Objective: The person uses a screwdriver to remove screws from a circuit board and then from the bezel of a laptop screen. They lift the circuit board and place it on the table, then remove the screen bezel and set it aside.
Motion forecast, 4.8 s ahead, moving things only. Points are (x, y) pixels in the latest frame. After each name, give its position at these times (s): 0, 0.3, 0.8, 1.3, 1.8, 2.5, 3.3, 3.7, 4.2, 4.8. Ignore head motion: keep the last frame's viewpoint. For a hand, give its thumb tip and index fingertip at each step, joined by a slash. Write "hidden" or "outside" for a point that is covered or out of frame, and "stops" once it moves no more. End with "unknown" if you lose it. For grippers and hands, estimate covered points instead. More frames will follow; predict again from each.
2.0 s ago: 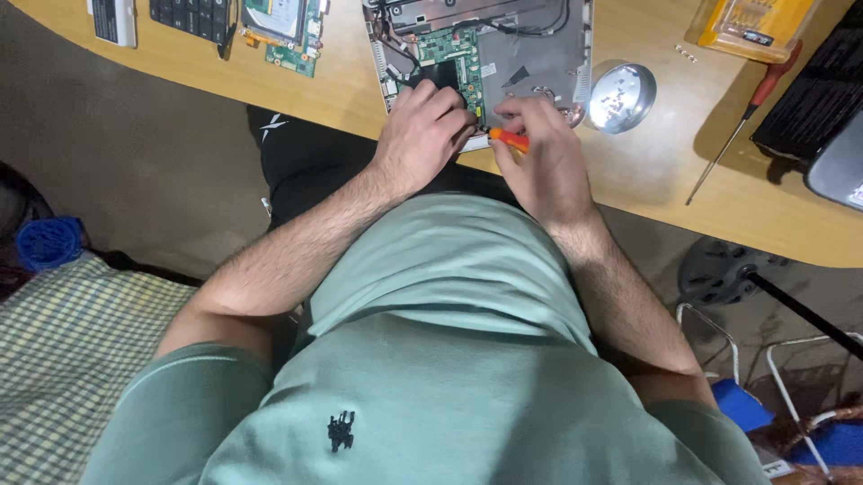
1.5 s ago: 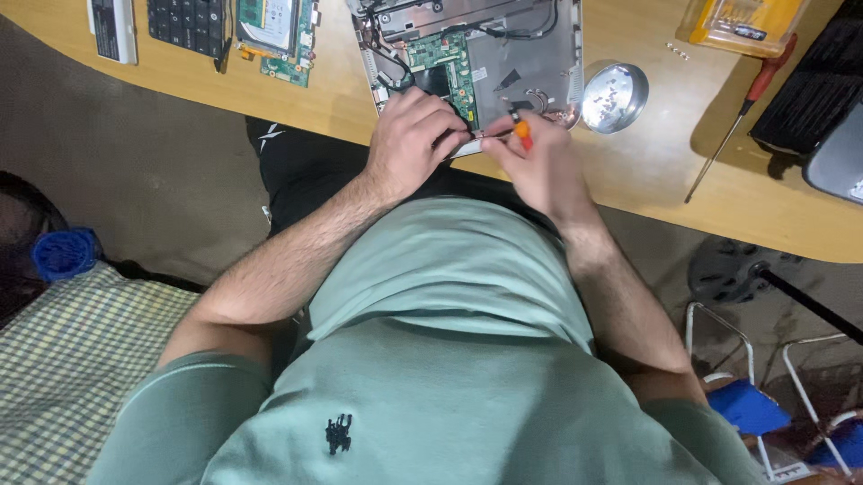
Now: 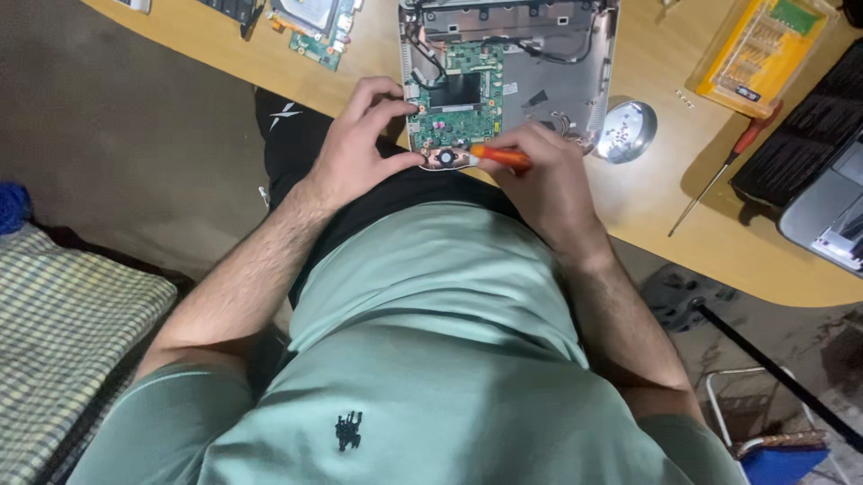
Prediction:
orange-handled screwdriver: (496, 155) (449, 154) (430, 152) stops
left hand: (425, 161)/(412, 108) (423, 154)/(411, 109) (423, 154)/(412, 109) (427, 157)/(409, 112) (424, 153)/(415, 110) (423, 154)/(414, 112) (425, 155)/(415, 112) (422, 150)/(418, 117) (417, 141)/(418, 121) (419, 142)/(416, 124)
right hand: (478, 164)/(487, 145) (442, 153)/(455, 157) (434, 151)/(443, 159) (424, 159)/(405, 148) (416, 162)/(418, 115) (439, 154)/(440, 165) (428, 155)/(436, 161) (429, 155)/(423, 149) (439, 155)/(419, 134) (426, 151)/(420, 135)

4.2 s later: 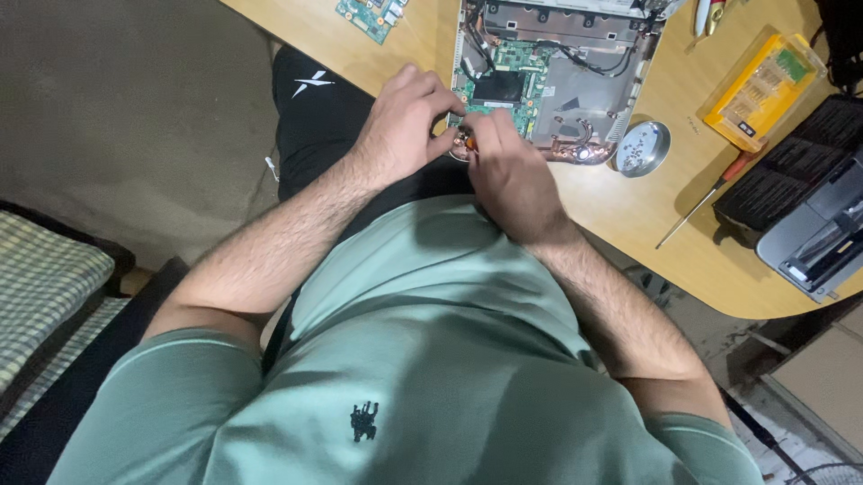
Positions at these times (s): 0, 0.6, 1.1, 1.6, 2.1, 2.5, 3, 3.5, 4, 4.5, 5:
orange-handled screwdriver: (471, 143) (473, 142) (470, 142) (474, 138) (483, 146) (501, 147) (525, 143) (553, 153) (667, 163) (651, 185) (557, 129)
left hand: (455, 132)/(461, 111) (453, 133)/(456, 114) (454, 131)/(455, 113) (453, 131)/(455, 114) (451, 127)/(457, 110) (473, 143)/(476, 121) (477, 130)/(470, 131) (528, 132)/(527, 158) (521, 157)/(523, 153) (501, 163)/(505, 154) (494, 158)/(493, 140)
right hand: (483, 149)/(467, 125) (472, 144)/(468, 126) (478, 145)/(468, 125) (464, 146)/(476, 136) (492, 156)/(481, 136) (503, 156)/(501, 133) (534, 154)/(537, 125) (523, 140)/(534, 144) (653, 140)/(655, 147) (658, 154)/(635, 173) (538, 120)/(535, 113)

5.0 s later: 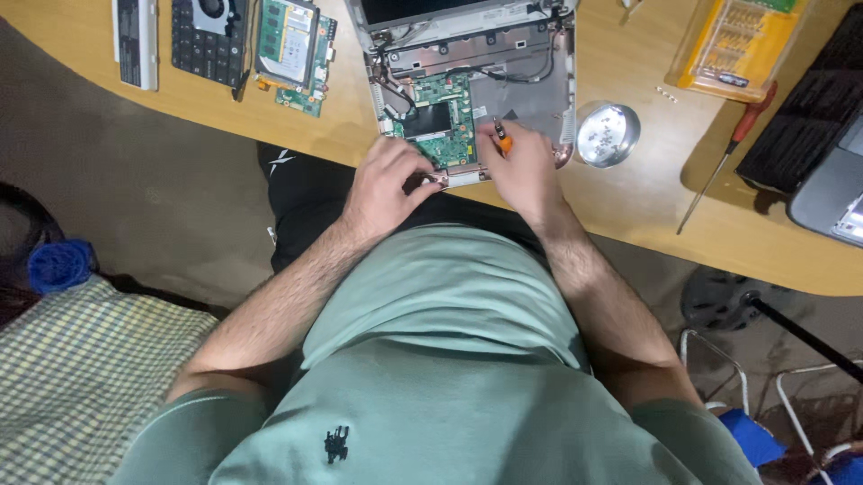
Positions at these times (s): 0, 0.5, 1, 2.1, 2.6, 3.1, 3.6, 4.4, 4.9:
orange-handled screwdriver: (503, 140) (503, 136) (492, 130) (503, 139) (510, 143) (516, 136) (523, 143) (529, 142) (506, 149)
green laptop motherboard: (430, 124) (430, 123) (429, 123) (436, 139) (441, 150) (443, 153) (462, 152) (454, 138) (299, 120)
left hand: (441, 185)/(431, 170) (419, 179)/(402, 119) (416, 181)/(399, 132) (430, 196)/(401, 115) (438, 211)/(413, 132) (434, 210)/(419, 138) (431, 195)/(440, 127) (409, 165)/(410, 148) (241, 125)/(252, 126)
right hand: (479, 138)/(479, 131) (473, 147)/(474, 135) (468, 142)/(475, 135) (477, 156)/(475, 130) (484, 163)/(474, 136) (496, 139)/(480, 126) (488, 164)/(487, 145) (501, 158)/(501, 138) (478, 149)/(468, 137)

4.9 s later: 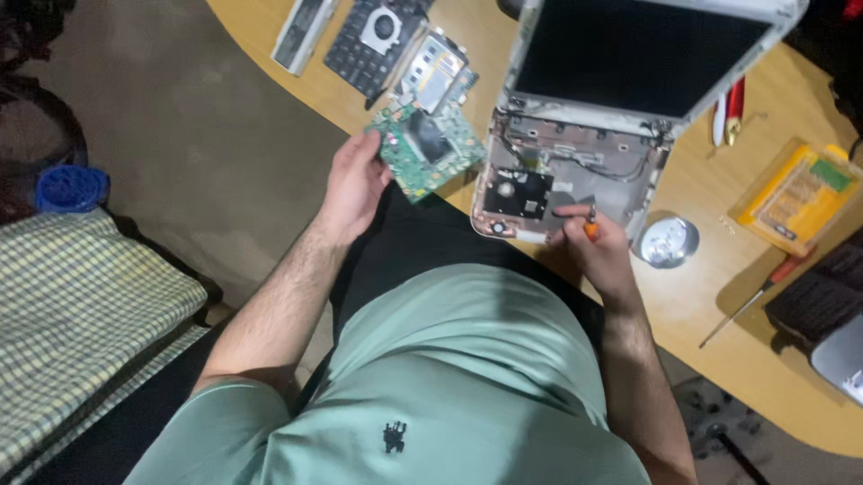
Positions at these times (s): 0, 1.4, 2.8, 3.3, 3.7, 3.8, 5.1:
green laptop motherboard: (425, 145) (344, 68) (352, 65) (355, 63) (360, 54) (360, 51) (375, 33)
left hand: (379, 134)/(386, 138) (294, 63)/(297, 96) (336, 73)/(301, 54) (379, 98)/(325, 34) (386, 89)/(330, 26) (386, 85)/(330, 23) (404, 54)/(379, 11)

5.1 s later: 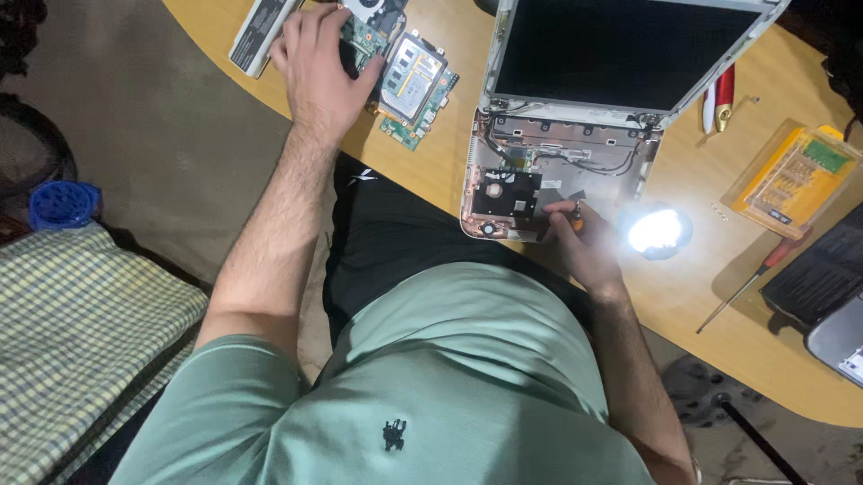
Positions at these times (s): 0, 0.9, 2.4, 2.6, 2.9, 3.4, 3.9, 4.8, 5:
orange-handled screwdriver: (577, 221) (582, 220) (649, 263) (646, 280) (630, 305) (622, 316) (630, 251) (633, 277) (652, 281)
white opened laptop chassis with screen: (568, 123) (568, 123) (560, 137) (557, 151) (550, 180) (553, 192) (548, 178) (540, 188) (542, 194)
left hand: (380, 57)/(350, 15) (461, 174)/(451, 157) (471, 172)/(478, 151) (465, 182)/(473, 163) (464, 210)/(473, 197) (445, 205)/(446, 181) (472, 150)/(469, 117) (476, 147)/(489, 108) (477, 151)/(490, 114)
right hand: (556, 212)/(548, 210) (555, 215)/(550, 203) (622, 252)/(625, 233) (615, 267)/(618, 250) (600, 296)/(601, 279) (609, 303)/(627, 263) (611, 251)/(623, 221) (659, 247)/(659, 222) (678, 251)/(677, 226)

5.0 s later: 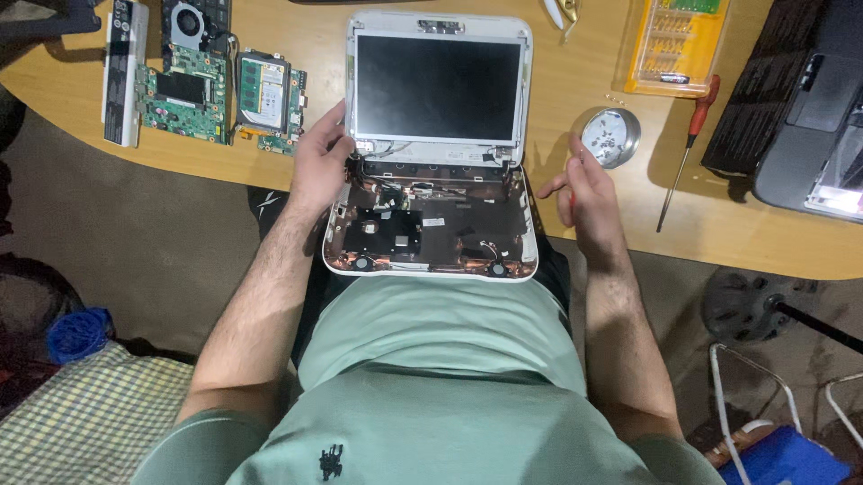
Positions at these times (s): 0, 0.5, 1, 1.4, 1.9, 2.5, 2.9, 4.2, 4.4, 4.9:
orange-handled screwdriver: (572, 198) (520, 152) (378, 135) (369, 137) (341, 135) (339, 144) (334, 138) hidden hidden hidden
white opened laptop chassis with screen: (434, 158) (447, 172) stops
left hand: (345, 140)/(341, 101) (364, 165)/(351, 106) (381, 160)/(361, 112) (382, 159)/(362, 109) (382, 155)/(369, 117) (379, 158)/(373, 129) (378, 159)/(372, 125) (373, 156)/(372, 134) (376, 155)/(361, 116) (373, 158)/(362, 110)
right hand: (577, 158)/(574, 135) (520, 157)/(520, 141) (379, 149)/(364, 134) (371, 146)/(357, 132) (340, 143)/(335, 128) (341, 147)/(313, 127) (338, 146)/(317, 130) (353, 145)/(326, 132) (325, 150)/(346, 115) (352, 139)/(351, 121)

